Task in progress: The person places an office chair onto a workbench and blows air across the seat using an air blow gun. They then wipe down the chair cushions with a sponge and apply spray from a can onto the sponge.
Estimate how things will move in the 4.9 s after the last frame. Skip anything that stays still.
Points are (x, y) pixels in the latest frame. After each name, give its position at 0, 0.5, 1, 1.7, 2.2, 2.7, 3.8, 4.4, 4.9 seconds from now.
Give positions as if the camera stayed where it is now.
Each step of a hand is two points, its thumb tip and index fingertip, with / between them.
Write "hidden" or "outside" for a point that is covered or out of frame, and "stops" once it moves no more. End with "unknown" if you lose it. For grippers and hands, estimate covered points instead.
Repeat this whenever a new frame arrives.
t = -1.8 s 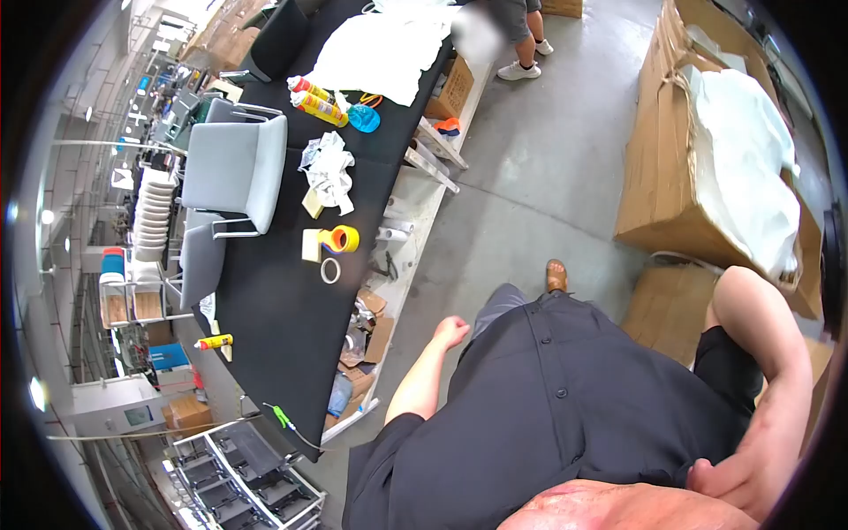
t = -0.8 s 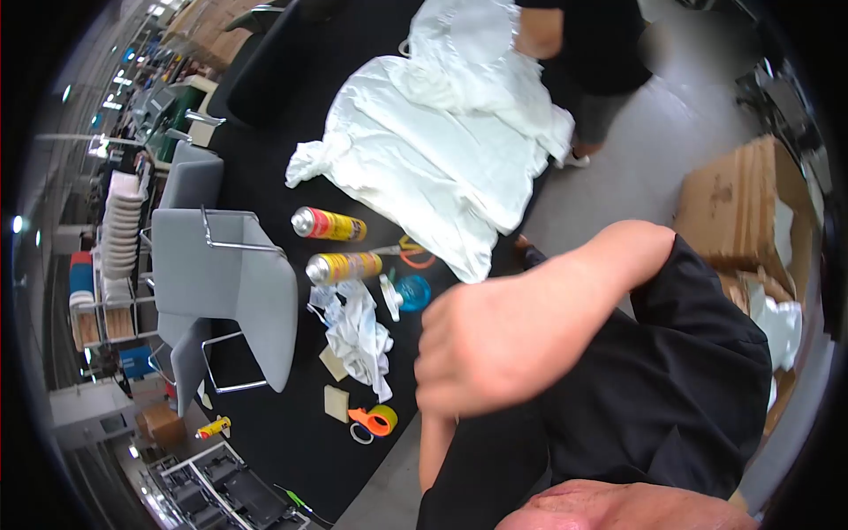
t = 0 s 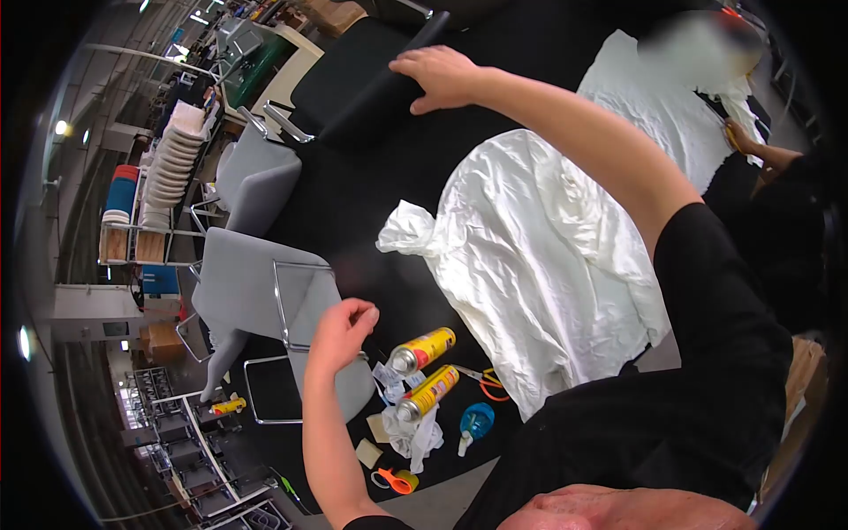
black office chair with chrome armrests: (360, 90) (392, 103) (400, 111) (397, 122) (398, 125) (310, 197) (335, 526) (317, 484) (315, 475)
left hand: (374, 312)/(373, 314) (317, 177)/(315, 190) (274, 122)/(286, 132) (247, 132)/(258, 148) (259, 87)/(253, 91) (105, 413)/(72, 392) outside outside (307, 515)/(314, 512)
right hand: (417, 104)/(395, 68) (431, 132)/(429, 108) (492, 120)/(531, 106) (513, 135)/(518, 136) (527, 125)/(528, 136) (513, 141)/(497, 145) (313, 490)/(318, 475) (270, 453)/(278, 441) (253, 452)/(247, 435)

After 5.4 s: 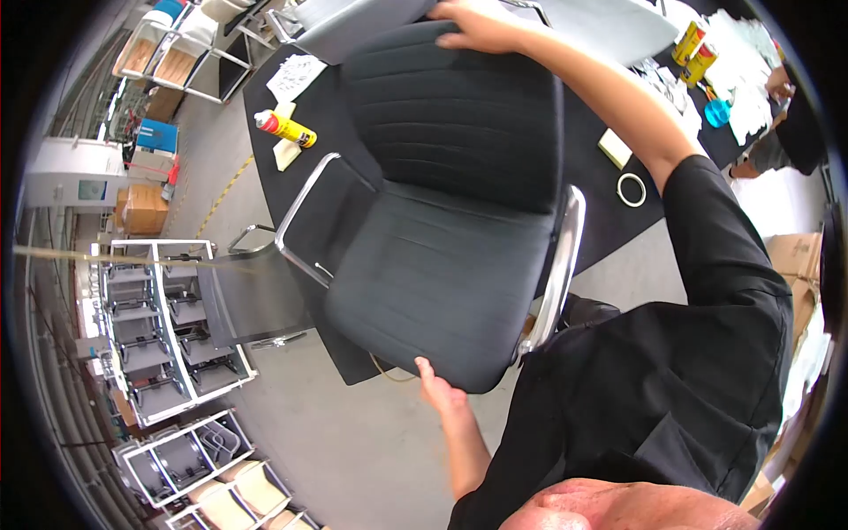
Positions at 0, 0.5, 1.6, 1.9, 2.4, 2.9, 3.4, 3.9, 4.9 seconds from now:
black office chair with chrome armrests: (464, 203) (457, 188) (444, 169) stops
green air blow gun: hidden (342, 293) (342, 293) (343, 299) (345, 364) (490, 281) (561, 212) (503, 239) (578, 290)
left hand: (419, 355)/(430, 349) (388, 354)/(401, 345) (434, 330)/(452, 321) (383, 339)/(373, 345) (375, 380)/(385, 383) (507, 383)/(514, 383) (511, 324)/(492, 305) (497, 320)/(473, 305) (498, 315)/(469, 297)
right hand: (448, 37)/(444, 15) (610, 228)/(626, 224) (593, 219)/(607, 218) (598, 232)/(613, 220) (519, 342)/(519, 324) (489, 298)/(469, 280) (550, 228)/(557, 235) (501, 258)/(512, 260) (591, 287)/(597, 285)

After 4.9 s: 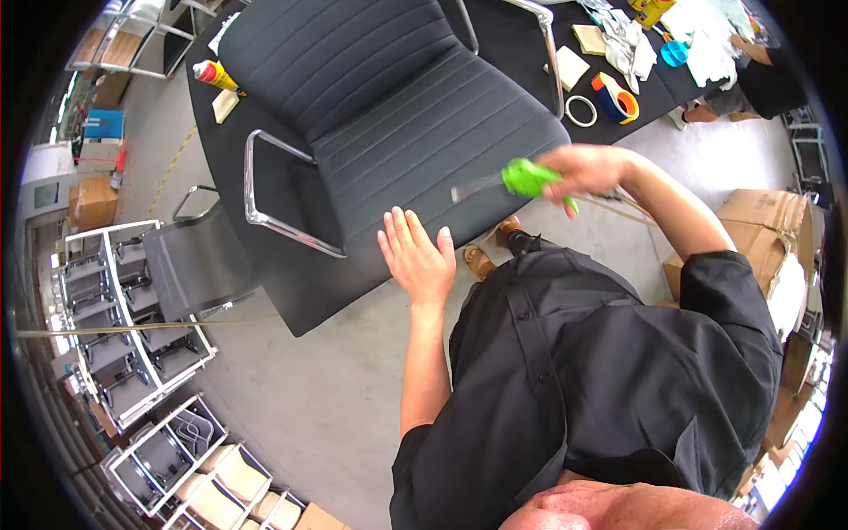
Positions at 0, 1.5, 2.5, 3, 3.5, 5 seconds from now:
green air blow gun: (527, 178) (466, 107) (275, 298) (286, 260) stops
left hand: (442, 229)/(408, 210) (440, 222)/(413, 209) (329, 324)/(336, 319) (322, 284)/(308, 282) (352, 264)/(372, 252) (367, 257)/(365, 251)
right hand: (543, 185)/(550, 186) (455, 115)/(461, 122) (437, 263)/(424, 243) (553, 177)/(559, 158) (538, 153)/(567, 135) (613, 72)/(617, 64)

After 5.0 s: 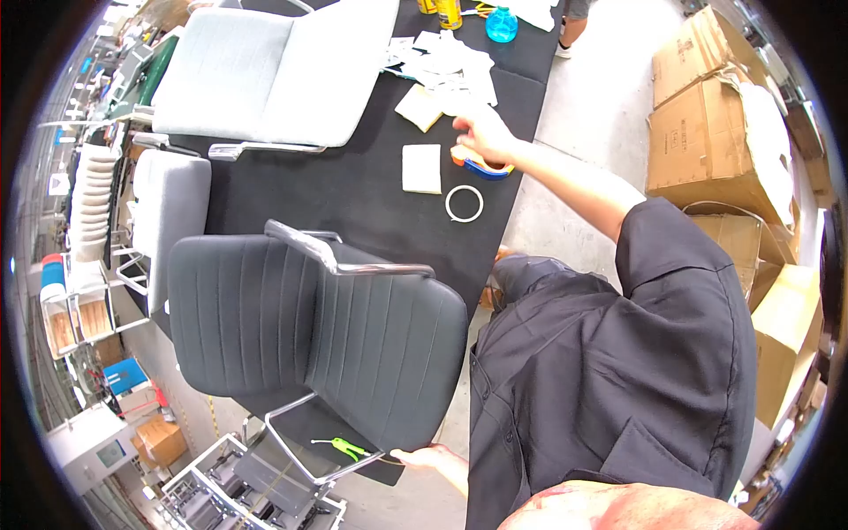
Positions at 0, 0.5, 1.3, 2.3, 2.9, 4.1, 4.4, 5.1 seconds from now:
black office chair with chrome armrests: (315, 325) (314, 326) (305, 338) (319, 320) (316, 322) (315, 340) (314, 336) (305, 352)
pale yellow square sponge: (421, 168) (421, 168) (421, 168) (443, 295) (413, 404) (377, 327) (375, 407) (352, 317)
small crumpled white rag: (460, 73) (479, 52) (483, 64) stops
left hand: (391, 452)/(389, 438) (413, 434)/(413, 409) (412, 431)/(406, 406) (389, 451)/(393, 435) (389, 452)/(391, 433) (399, 448)/(404, 435) (406, 448)/(409, 435) (407, 443)/(405, 430)
right hand: (459, 141)/(457, 127) (468, 61)/(459, 54) (419, 145)/(398, 153) (471, 286)/(450, 270) (442, 399)/(425, 398) (402, 333)/(398, 325) (396, 405)/(387, 398) (370, 330)/(372, 317)

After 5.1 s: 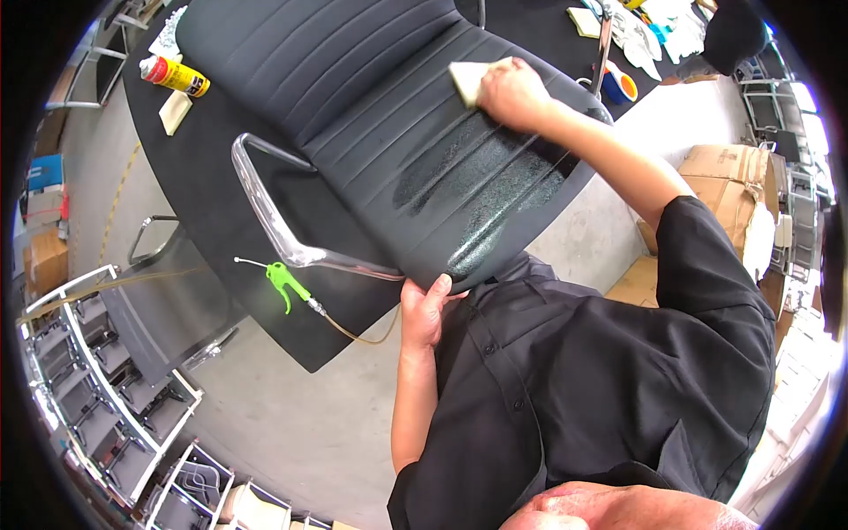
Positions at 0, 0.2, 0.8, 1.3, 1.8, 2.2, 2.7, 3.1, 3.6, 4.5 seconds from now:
pale yellow square sponge: (473, 82) (377, 144) (334, 140) (384, 86) (449, 35) (451, 33) (453, 33) (330, 142) (416, 68) (456, 51)
right hand: (480, 108)/(489, 99) (394, 167)/(398, 149) (347, 164)/(355, 145) (390, 110)/(403, 97) (451, 55)/(461, 50) (458, 48)/(472, 44) (458, 45)/(470, 41) (352, 146)/(351, 140) (430, 80)/(441, 77) (462, 67)/(473, 66)

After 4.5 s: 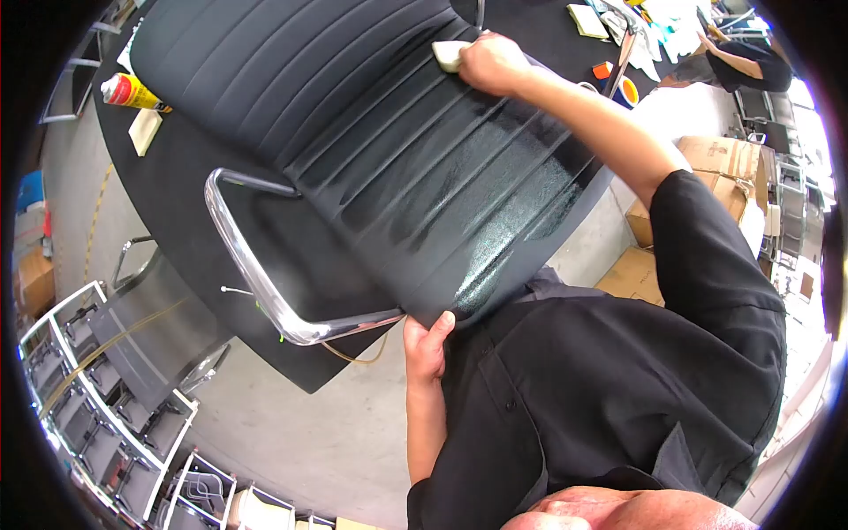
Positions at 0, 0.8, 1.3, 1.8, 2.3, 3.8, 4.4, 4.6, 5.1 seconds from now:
pale yellow square sponge: (452, 56) (493, 41) (380, 163) (350, 188) (475, 71) (510, 42) (394, 201) (508, 85) (343, 264)
right hand: (458, 74)/(470, 72) (505, 59)/(508, 55) (417, 169)/(420, 159) (389, 194)/(396, 189) (487, 97)/(494, 93) (517, 68)/(526, 65) (433, 210)/(437, 198) (522, 109)/(529, 103) (370, 281)/(358, 267)

